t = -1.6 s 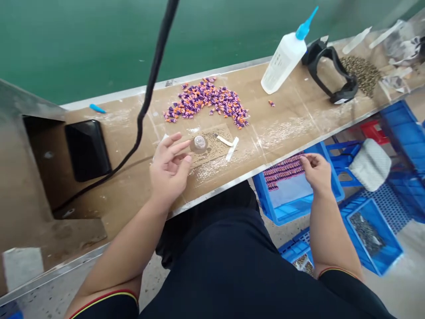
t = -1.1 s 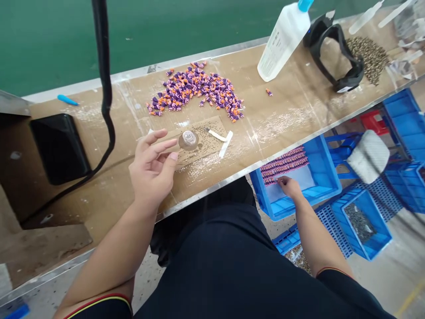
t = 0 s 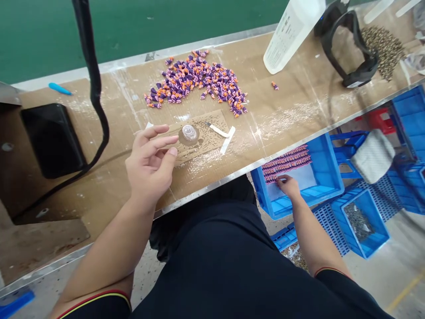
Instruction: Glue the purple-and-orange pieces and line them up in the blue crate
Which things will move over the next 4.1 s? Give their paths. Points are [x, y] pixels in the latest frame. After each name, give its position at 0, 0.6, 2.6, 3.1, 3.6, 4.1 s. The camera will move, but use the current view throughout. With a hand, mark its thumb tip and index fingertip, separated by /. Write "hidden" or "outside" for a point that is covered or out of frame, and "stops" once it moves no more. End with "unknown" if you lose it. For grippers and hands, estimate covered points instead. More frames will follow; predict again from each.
purple-and-orange piece: hidden hidden [201, 101] [186, 121] [184, 134] [167, 121]
right hand: [277, 181]/[275, 181] [278, 179]/[276, 180] [200, 98]/[201, 105] [188, 124]/[188, 126] [185, 131]/[186, 136] [167, 118]/[165, 123]

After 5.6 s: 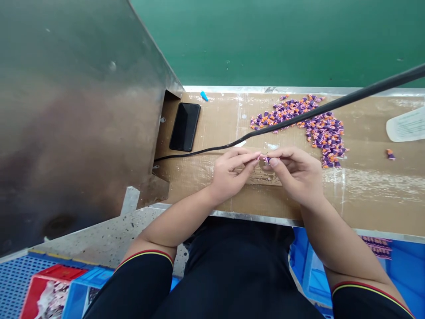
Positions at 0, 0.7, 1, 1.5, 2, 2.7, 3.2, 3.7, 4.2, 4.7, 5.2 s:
purple-and-orange piece: [266, 159] [260, 159] [258, 158] [257, 157] [263, 156] [265, 156] [358, 183] [349, 190] stops
small pink piece: [258, 159] [255, 157] [255, 157] [253, 156] [261, 155] [263, 155] [353, 182] [345, 188] [346, 189] hidden hidden
left hand: [258, 161]/[264, 155] [255, 154]/[255, 157] [255, 156]/[256, 157] [255, 157]/[257, 159] [256, 169]/[265, 155] [261, 177]/[267, 155] [251, 180]/[261, 162] [254, 176]/[262, 167] [259, 176]/[267, 172] [257, 172]/[266, 169] [254, 172]/[265, 170]
right hand: [269, 160]/[266, 161] [260, 162]/[257, 160] [260, 161]/[257, 161] [258, 161]/[256, 164] [261, 162]/[261, 161] [264, 161]/[262, 160] [355, 183]/[348, 183] [348, 192]/[347, 180] [346, 192]/[345, 189] [347, 189]/[343, 191] [347, 190]/[344, 195]

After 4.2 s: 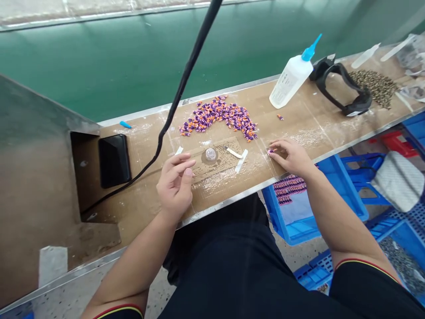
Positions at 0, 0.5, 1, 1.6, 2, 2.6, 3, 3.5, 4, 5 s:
purple-and-orange piece: [271, 152] [271, 152] [270, 153] [224, 195] [222, 197] [222, 194] [224, 190] [259, 175] [286, 151] [299, 201]
small pink piece: [268, 152] hidden hidden [224, 198] [222, 200] [222, 196] [223, 194] [257, 178] [284, 152] hidden
left hand: [190, 169]/[195, 163] [188, 168]/[193, 162] [186, 169]/[192, 163] [227, 202]/[222, 199] [224, 201]/[219, 200] [221, 199]/[221, 199] [219, 200]/[227, 202] [219, 192]/[215, 190] unknown
right hand: [269, 154]/[269, 152] [270, 152]/[270, 155] [268, 152]/[269, 156] [222, 190]/[224, 197] [217, 193]/[221, 200] [218, 190]/[220, 196] [221, 194]/[222, 191] [257, 176]/[256, 172] [284, 152]/[284, 139] [297, 201]/[295, 201]

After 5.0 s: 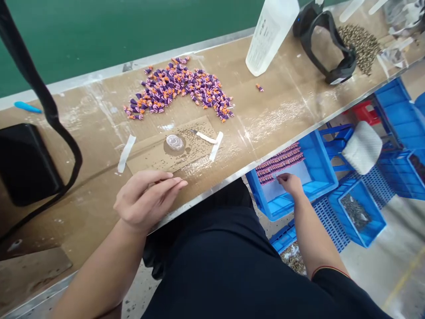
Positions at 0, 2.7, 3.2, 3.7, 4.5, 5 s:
purple-and-orange piece: hidden [168, 143] [163, 143] [145, 146] [141, 147] [132, 151]
small pink piece: hidden hidden [138, 148] [136, 151] [123, 150] [128, 152]
right hand: [278, 180]/[276, 180] [170, 141]/[169, 146] [167, 144]/[170, 148] [152, 141]/[144, 146] [146, 150]/[137, 147] [142, 154]/[132, 155]

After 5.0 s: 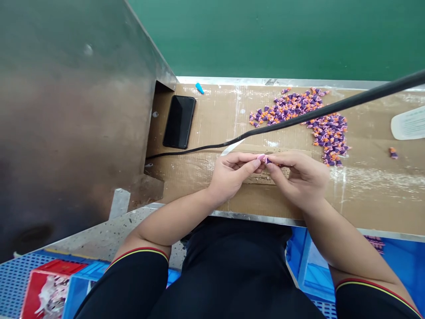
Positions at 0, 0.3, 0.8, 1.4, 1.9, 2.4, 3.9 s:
purple-and-orange piece: [265, 159] [265, 161] [267, 161] [269, 159] [269, 160] [334, 165] [334, 244]
small pink piece: [261, 159] [261, 160] [264, 160] [267, 158] [267, 159] [328, 166] hidden
left hand: [265, 163]/[263, 158] [265, 165]/[264, 162] [264, 171]/[271, 164] [261, 174]/[275, 163] [262, 175]/[274, 162] [257, 178]/[268, 159] [263, 173]/[261, 161]
right hand: [266, 164]/[264, 163] [265, 165]/[263, 163] [264, 168]/[264, 165] [267, 166]/[268, 163] [268, 165]/[267, 163] [330, 170]/[322, 170] [332, 244]/[329, 243]

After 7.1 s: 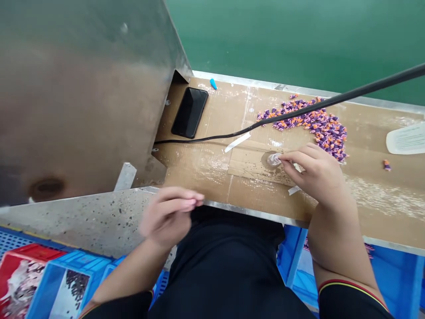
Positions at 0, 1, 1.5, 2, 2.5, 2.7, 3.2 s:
purple-and-orange piece: [279, 159] [282, 149] [280, 149] [281, 151] [271, 151] stops
small pink piece: [197, 201] [270, 150] [266, 148] [272, 150] stops
left hand: [193, 196]/[193, 197] [272, 152]/[274, 151] [265, 152]/[271, 146] [267, 156]/[274, 154] [269, 148]/[267, 150] [268, 149]/[268, 150] [270, 154]/[271, 153]
right hand: [281, 159]/[277, 162] [284, 152]/[282, 150] [283, 151]/[282, 150] [282, 150]/[282, 151] [269, 157]/[268, 154] stops

